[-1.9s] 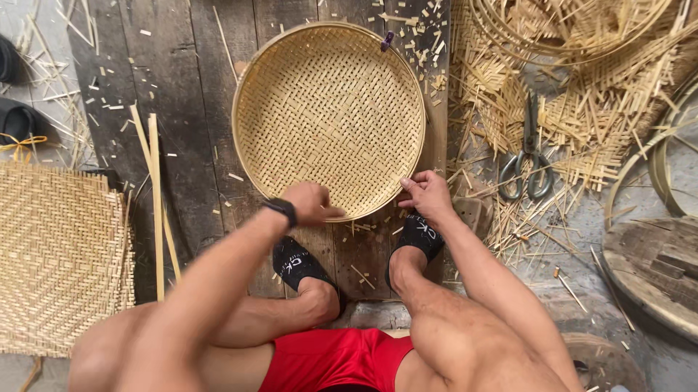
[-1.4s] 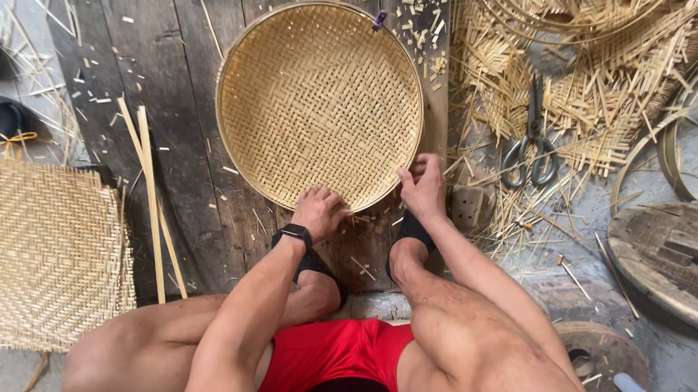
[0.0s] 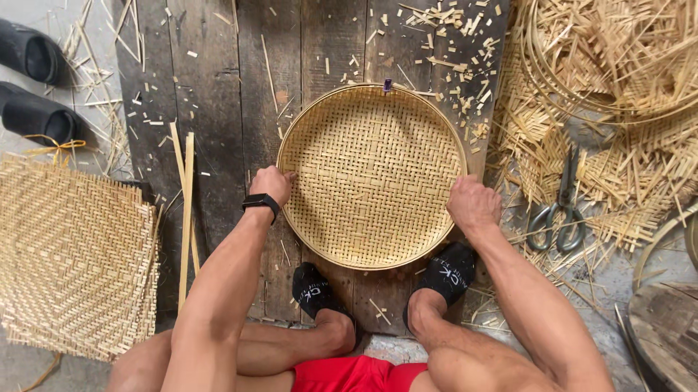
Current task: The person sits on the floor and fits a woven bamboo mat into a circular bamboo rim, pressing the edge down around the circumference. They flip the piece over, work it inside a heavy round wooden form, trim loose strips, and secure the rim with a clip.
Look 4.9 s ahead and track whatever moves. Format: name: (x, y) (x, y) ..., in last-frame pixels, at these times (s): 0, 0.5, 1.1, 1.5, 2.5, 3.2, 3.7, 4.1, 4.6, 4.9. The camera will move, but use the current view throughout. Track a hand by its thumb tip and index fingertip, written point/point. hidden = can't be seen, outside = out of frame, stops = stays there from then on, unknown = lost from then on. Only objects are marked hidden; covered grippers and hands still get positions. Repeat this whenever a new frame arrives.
round woven bamboo tray: (372, 176) (382, 158) (423, 184) (407, 192) (417, 275) (394, 272) (395, 272) (402, 249) (379, 180) (384, 172)
purple clip: (387, 86) (387, 86) (595, 162) (574, 211) hidden hidden hidden hidden hidden hidden
left hand: (293, 173)/(282, 179) (293, 120)/(294, 107) (289, 141)/(292, 116) (258, 158)/(255, 137) (424, 314)/(429, 273) (429, 314)/(430, 275) (428, 319)/(436, 281) (354, 286)/(304, 221) (275, 173)/(295, 171) (278, 158)/(296, 161)
right hand: (458, 177)/(468, 191) (467, 160)/(510, 129) (564, 163)/(573, 151) (572, 194)/(571, 191) (456, 331)/(453, 277) (459, 311)/(456, 269) (444, 305)/(440, 282) (498, 255)/(496, 216) (487, 181)/(469, 172) (482, 179)/(466, 170)

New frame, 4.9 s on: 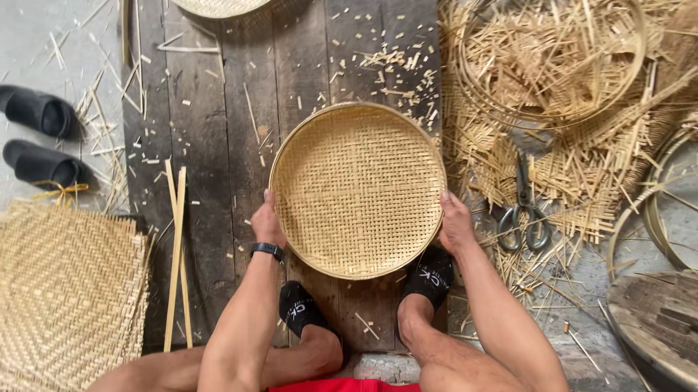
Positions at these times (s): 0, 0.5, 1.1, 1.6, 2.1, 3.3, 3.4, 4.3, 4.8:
round woven bamboo tray: (358, 191) (354, 189) (351, 194) (350, 172) (349, 170) (352, 190) (352, 190) (348, 194) (333, 149)
left hand: (261, 185)/(279, 188) (286, 228)/(281, 222) (278, 217)/(280, 215) (288, 218)/(279, 205) (367, 259)/(359, 252) (283, 203)/(272, 217) (285, 204)/(273, 218) (316, 125)/(314, 113) (249, 106)/(255, 126)
right hand: (444, 189)/(431, 184) (450, 203)/(461, 193) (433, 214)/(435, 215) (427, 215)/(425, 221) (398, 250)/(400, 235) (430, 195)/(441, 206) (431, 195)/(441, 211) (413, 217)/(437, 212) (444, 216)/(438, 216)

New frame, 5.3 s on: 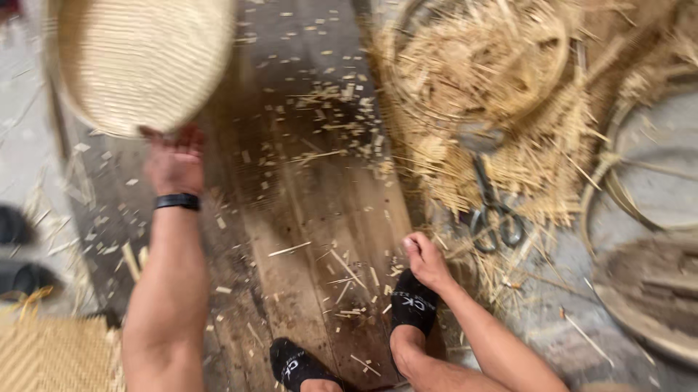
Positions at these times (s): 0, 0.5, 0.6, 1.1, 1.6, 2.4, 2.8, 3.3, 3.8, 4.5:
round woven bamboo tray: (142, 49) (152, 36) stops
round wooden form: (652, 289) outside outside (552, 269) (319, 206) (318, 176) (318, 176) (318, 176) hidden hidden
square woven bamboo mat: (55, 354) (55, 354) (55, 354) (55, 354) (55, 354) outside outside outside (201, 208) (312, 198)
left hand: (142, 125)/(167, 121) (301, 232)/(300, 222) (293, 237)/(294, 229) (332, 224)/(335, 212) (233, 215)/(248, 227) (139, 361)/(110, 371) (122, 361)/(109, 371) outside (284, 304)/(291, 283) (243, 223)/(231, 227)
right hand: (406, 241)/(406, 241) (613, 322)/(652, 278) (648, 303)/(687, 280) (561, 238)/(562, 242) (398, 169)/(393, 178) (418, 227)/(419, 229) (409, 238)/(411, 238) (408, 238)/(411, 239) (445, 170)/(410, 180) (352, 221)/(355, 177)

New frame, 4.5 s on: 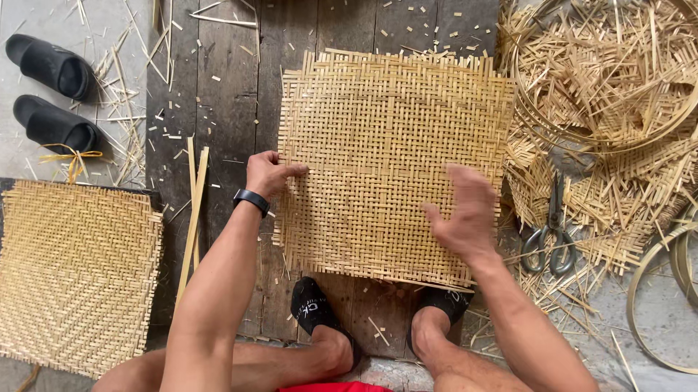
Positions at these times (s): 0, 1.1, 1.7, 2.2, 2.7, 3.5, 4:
square woven bamboo mat: (390, 169) (388, 166) (358, 180) (342, 178) (386, 192) stops
bamboo rim hoop: (669, 299) (669, 299) (669, 299) (669, 299) outside (419, 119) (468, 189)
left hand: (306, 167)/(291, 167) (298, 167)/(288, 159) (284, 187)/(277, 181) (258, 181)/(214, 162) (239, 151)/(206, 117) (236, 151)/(260, 144) (349, 179)/(371, 211)
right hand: (422, 206)/(447, 165) (384, 213)/(392, 174) (459, 192)/(470, 196) (619, 294)/(659, 300) (691, 345)/(686, 325) (612, 136)/outside (458, 227)/(503, 161)

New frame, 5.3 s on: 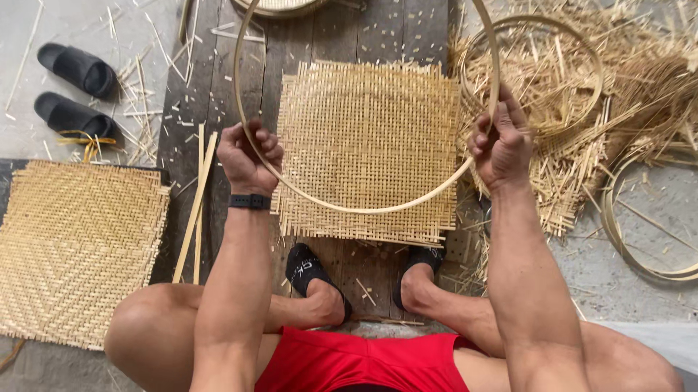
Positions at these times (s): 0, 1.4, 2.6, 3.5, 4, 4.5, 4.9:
bamboo rim hoop: (366, 87) (368, 155) (382, 66) (370, 161) stops
left hand: (236, 121)/(252, 128) (288, 168)/(283, 163) (411, 133)/(407, 105) (290, 165)/(283, 163) (290, 163)/(282, 157) (294, 164)/(286, 153) (295, 169)/(289, 162)
right hand: (500, 103)/(497, 82) (442, 167)/(447, 163) (470, 87)/(483, 53) (447, 166)/(451, 151) (443, 163)/(449, 159) (446, 162)/(451, 158) (446, 153)/(450, 147)

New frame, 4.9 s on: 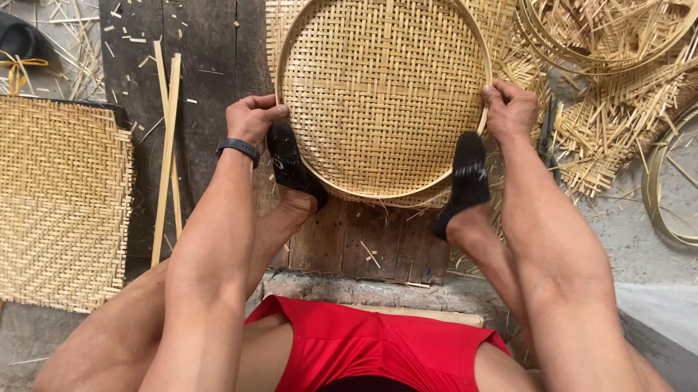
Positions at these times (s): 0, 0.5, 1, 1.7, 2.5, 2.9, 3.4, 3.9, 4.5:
square woven bamboo mat: (384, 93) (384, 93) (385, 80) (384, 91) (386, 108) (374, 117) (377, 116) (378, 116) (388, 96)
bamboo rim hoop: (383, 93) (382, 91) (383, 86) (383, 98) (387, 107) (373, 117) (376, 115) (379, 116) (388, 97)
left hand: (287, 105)/(279, 94) (288, 103)/(267, 79) (341, 162)/(377, 125) (284, 60)/(287, 72) outside/(390, 0) outside/(389, 6) outside/(385, 11) outside (317, 30)/(303, 16)
right hand: (483, 88)/(488, 79) (464, 100)/(492, 85) (394, 185)/(376, 134) (483, 96)/(481, 97) (427, 3)/(423, 8) (477, 65)/(468, 92) (468, 40)/(460, 65) outside/(365, 7) (433, 30)/(428, 22)

